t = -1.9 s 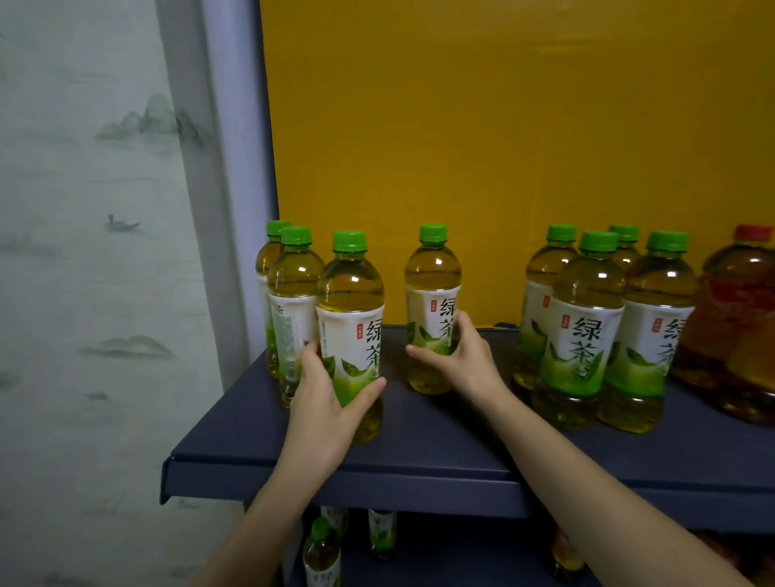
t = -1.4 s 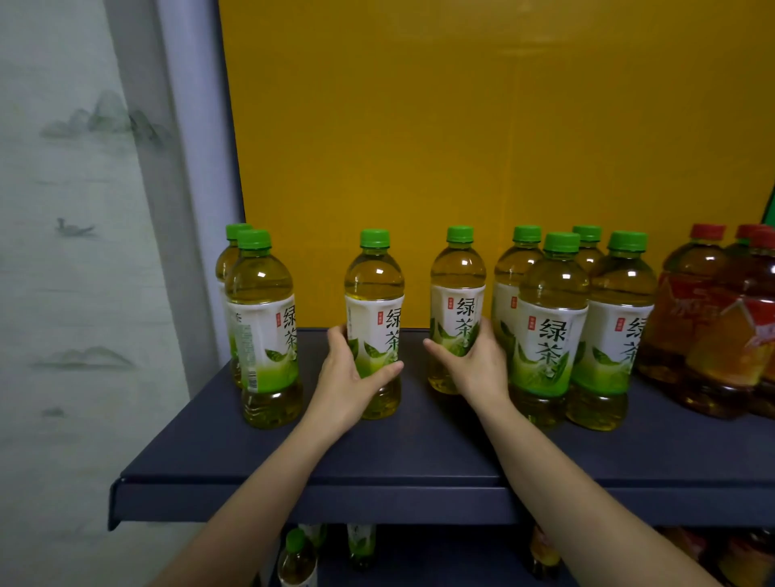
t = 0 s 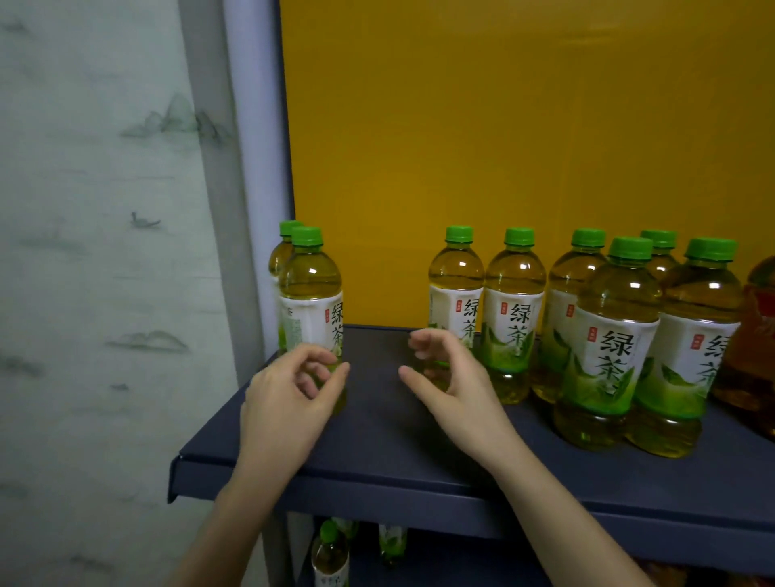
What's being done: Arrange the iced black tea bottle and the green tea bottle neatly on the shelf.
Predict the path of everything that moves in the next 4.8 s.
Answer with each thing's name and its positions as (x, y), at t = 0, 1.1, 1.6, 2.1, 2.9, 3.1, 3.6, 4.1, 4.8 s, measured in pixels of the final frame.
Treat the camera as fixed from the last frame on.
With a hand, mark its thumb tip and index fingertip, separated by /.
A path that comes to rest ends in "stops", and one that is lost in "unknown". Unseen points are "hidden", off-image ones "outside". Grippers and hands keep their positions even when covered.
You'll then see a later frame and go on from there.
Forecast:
green tea bottle: (311, 317) (394, 317) (462, 329) (536, 349) (535, 347) (533, 344) stops
green tea bottle: (279, 281) (300, 302) (308, 309) (417, 331) (443, 338) (449, 337) (464, 335) (461, 335) (489, 341)
left hand: (347, 365)/(339, 363) (335, 327)/(288, 301) (337, 338)/(305, 310) (451, 391)/(432, 337) (459, 396)/(443, 338) (459, 391)/(446, 339) (480, 390)/(443, 326) (525, 417)/(455, 330) (515, 392)/(486, 366)
right hand: (395, 369)/(406, 334) (347, 347)/(386, 313) (409, 363)/(453, 321) (480, 376)/(527, 343) (515, 411)/(561, 362) (516, 409)/(563, 362) (554, 396)/(597, 359) (643, 394)/(660, 324) (723, 399)/(715, 362)

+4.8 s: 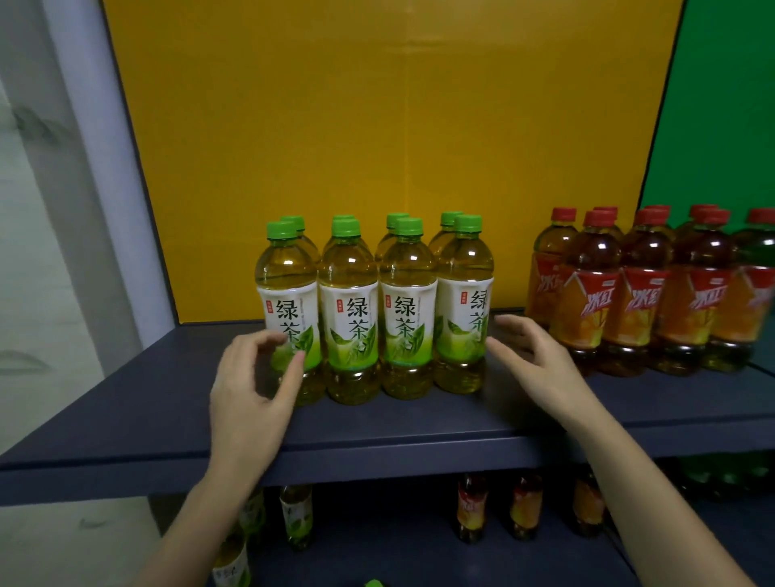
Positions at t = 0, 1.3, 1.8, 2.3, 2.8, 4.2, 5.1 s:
iced black tea bottle: (745, 292) (773, 286) (765, 285) (760, 286) (748, 288) stops
left hand: (311, 354)/(292, 336) (655, 329)/(560, 283) (680, 328)/(599, 287) (667, 330)/(596, 290) (614, 342)/(586, 301) outside outside
right hand: (484, 340)/(489, 313) (756, 329)/(747, 291) (755, 316)/(694, 270) (730, 320)/(710, 273) (734, 332)/(727, 292) outside outside

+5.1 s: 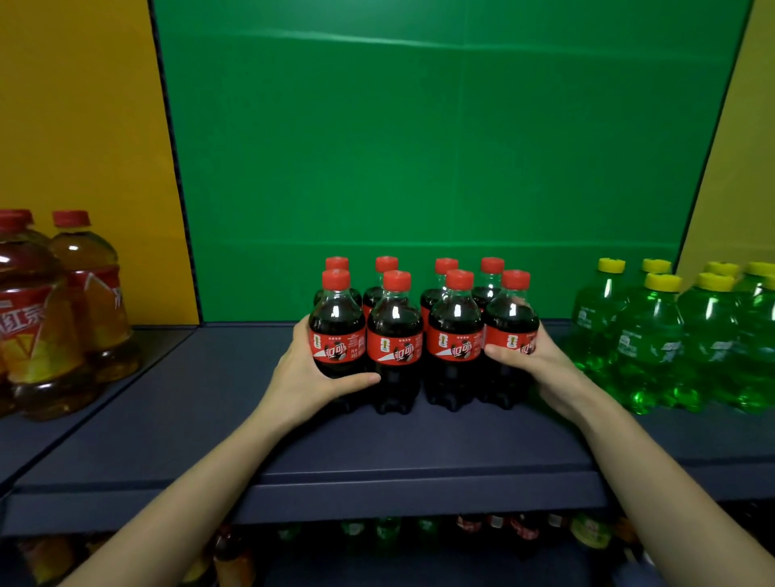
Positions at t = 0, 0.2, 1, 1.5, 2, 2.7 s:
left hand: (377, 377)/(329, 310) (377, 377)/(331, 310) (425, 395)/(418, 395) (610, 431)/(577, 423) (691, 406)/(627, 361) (744, 385)/(605, 309)
right hand: (484, 362)/(493, 303) (479, 363)/(490, 304) (695, 430)/(693, 404) outside outside outside

